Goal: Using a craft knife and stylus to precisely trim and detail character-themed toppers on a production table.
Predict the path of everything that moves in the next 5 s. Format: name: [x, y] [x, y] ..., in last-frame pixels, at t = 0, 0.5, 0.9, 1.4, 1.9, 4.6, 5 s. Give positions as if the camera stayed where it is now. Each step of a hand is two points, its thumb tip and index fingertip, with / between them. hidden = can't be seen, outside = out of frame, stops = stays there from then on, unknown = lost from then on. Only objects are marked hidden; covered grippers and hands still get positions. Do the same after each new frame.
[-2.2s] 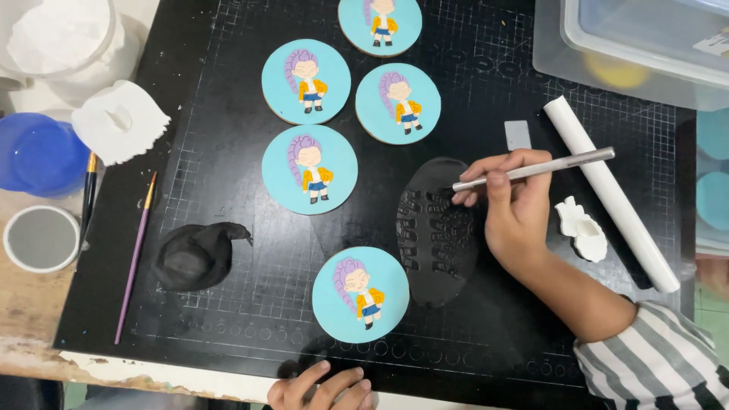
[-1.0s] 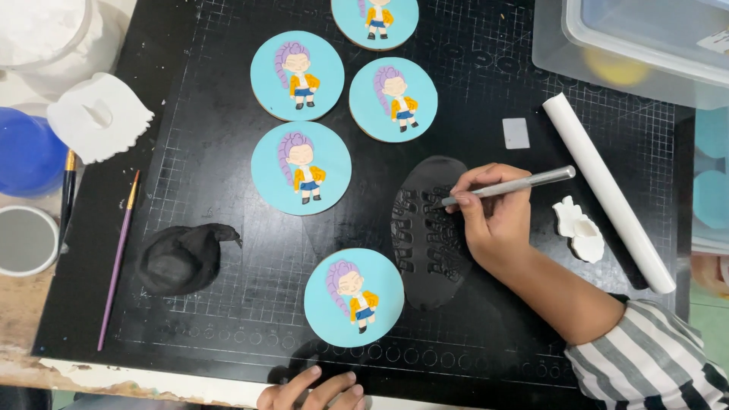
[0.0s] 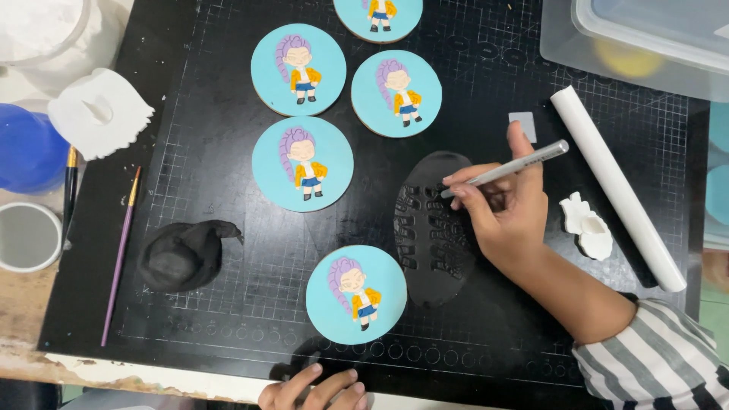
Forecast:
silver craft knife: [499, 172] [496, 167] [490, 168] [484, 171] [484, 171] [459, 282] [567, 198]
left hand: [361, 390]/[356, 385] [359, 392]/[356, 383] [359, 391]/[357, 387] [359, 391]/[356, 384] [360, 389]/[357, 380] [359, 391]/[366, 373] [360, 383]/[361, 383]
right hand: [461, 182]/[513, 128] [462, 180]/[478, 155] [457, 183]/[473, 142] [455, 187]/[475, 139] [457, 185]/[478, 136] [449, 281]/[442, 264] [539, 200]/[543, 195]

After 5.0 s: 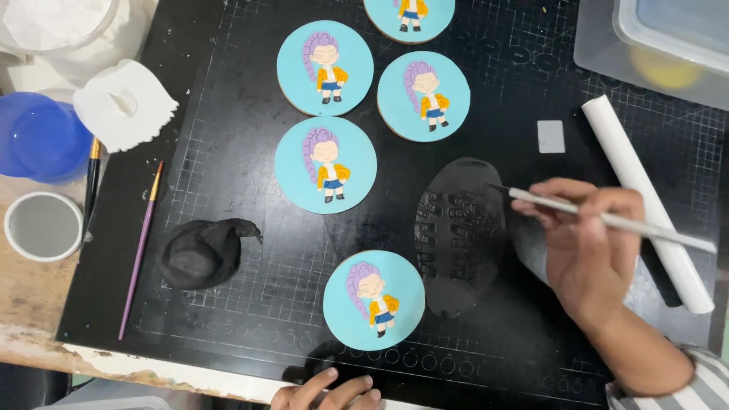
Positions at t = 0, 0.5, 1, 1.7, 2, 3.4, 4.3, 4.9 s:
silver craft knife: [604, 218] [555, 186] [548, 190] [547, 186] [549, 187] [532, 179] stops
right hand: [573, 217]/[577, 213] [520, 191]/[530, 171] [511, 194]/[522, 181] [516, 191]/[523, 174] [518, 190]/[524, 171] [508, 185]/[510, 161] [506, 180]/[507, 162] [504, 180]/[506, 167]

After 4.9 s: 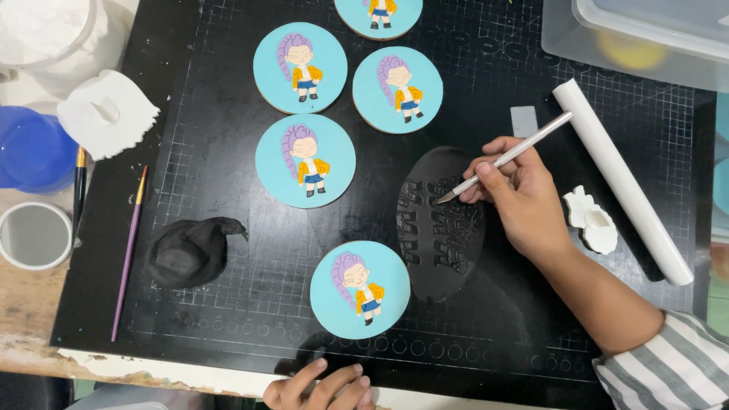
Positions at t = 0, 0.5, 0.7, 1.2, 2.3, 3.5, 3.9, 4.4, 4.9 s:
silver craft knife: [505, 158] [516, 168] [473, 229] [428, 262] [446, 297] [438, 278] [436, 276] [491, 264] [481, 344]
tiny black fondant boot: [435, 203] [443, 214] [415, 293] [386, 324] [381, 327] [383, 324] stops
left hand: [363, 387]/[363, 376] [363, 386]/[366, 378] [364, 388]/[369, 374] [384, 371]/[381, 345] [386, 369]/[385, 334] [387, 367]/[377, 327] [388, 366]/[378, 327] [388, 367]/[378, 335] [388, 375]/[381, 346]
right hand: [482, 164]/[484, 152] [499, 171]/[494, 149] [454, 242]/[440, 205] [412, 286]/[416, 208] [423, 315]/[420, 245] [416, 303]/[414, 227] [416, 299]/[414, 226] [464, 278]/[465, 256] [446, 347]/[468, 355]

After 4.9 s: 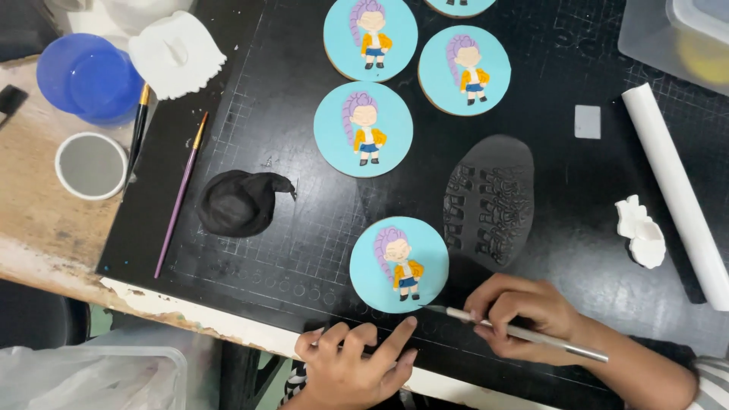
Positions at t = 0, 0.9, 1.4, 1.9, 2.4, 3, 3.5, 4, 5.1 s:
silver craft knife: [515, 331] [511, 322] [510, 321] [506, 321] [509, 322] [524, 318] [525, 323] [527, 321] [536, 313]
left hand: [412, 350]/[408, 321] [412, 345]/[409, 314] [418, 342]/[410, 305] [423, 341]/[403, 302] [426, 339]/[409, 291] [425, 341]/[405, 298] [428, 342]/[416, 298] [428, 342]/[415, 297] [425, 340]/[409, 294]
right hand: [476, 330]/[501, 339] [472, 321]/[496, 329] [472, 321]/[494, 328] [468, 324]/[490, 329] [471, 326]/[492, 329] [481, 317]/[509, 320] [484, 320]/[506, 323] [485, 319]/[508, 322] [498, 307]/[520, 311]

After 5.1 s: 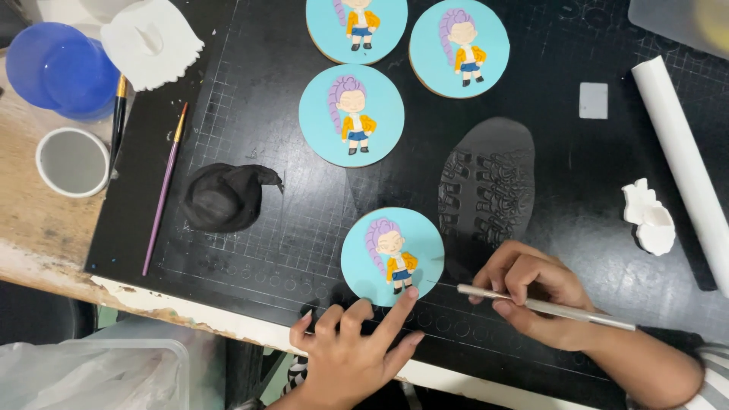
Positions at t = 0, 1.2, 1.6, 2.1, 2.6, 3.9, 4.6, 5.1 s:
silver craft knife: [538, 306] [570, 292] [540, 327] [532, 332] [514, 313] [517, 307] [516, 346] [509, 344]
left hand: [423, 334]/[406, 287] [430, 335]/[410, 294] [422, 348]/[399, 314] [414, 348]/[409, 347] [401, 358]/[397, 355] [396, 354]/[398, 347] [425, 339]/[421, 330] [403, 362]/[406, 353]
right hand: [498, 300]/[520, 304] [578, 280]/[556, 266] [492, 331]/[513, 327] [483, 339]/[512, 340] [465, 311]/[482, 313] [467, 305]/[485, 307] [469, 351]/[486, 351] [485, 390]/[483, 333]

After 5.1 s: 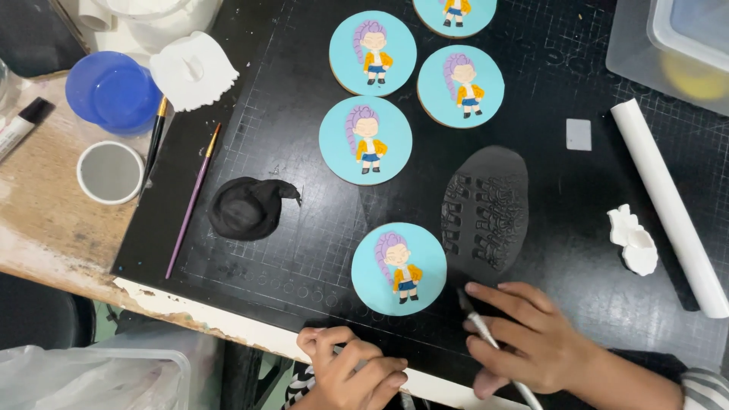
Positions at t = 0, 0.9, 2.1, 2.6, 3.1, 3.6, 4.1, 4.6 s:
silver craft knife: [499, 356] [470, 350] [469, 266] [578, 119] [557, 46] [573, 79] [565, 206] [609, 174]
round blue character topper: [399, 269] [399, 269] [435, 253] [547, 114] [529, 47] [537, 28] [538, 36] [538, 36]
round blue character topper: [366, 140] [366, 140] [366, 140] [361, 146] [366, 94] [363, 65] stops
round blue character topper: [372, 54] [372, 54] [372, 54] [372, 54] outside outside stops
round blue character topper: [460, 87] [460, 87] [460, 87] [460, 87] [445, 52] [444, 35] stops
round blue character topper: [454, 9] [454, 9] [454, 9] [454, 9] outside outside stops
left hand: [400, 369]/[403, 363] [391, 374]/[397, 370] [392, 387]/[388, 366] [389, 256]/[363, 202] [406, 194]/[357, 142] [417, 202]/[368, 151] [445, 311]/[450, 271] [439, 307]/[443, 276]
right hand: [477, 400]/[475, 346] [446, 388]/[461, 343] [430, 303]/[456, 256] [522, 155]/[571, 99] [511, 95]/[552, 32] [541, 109]/[559, 73] [565, 191]/[551, 160] [512, 169]/[514, 156]

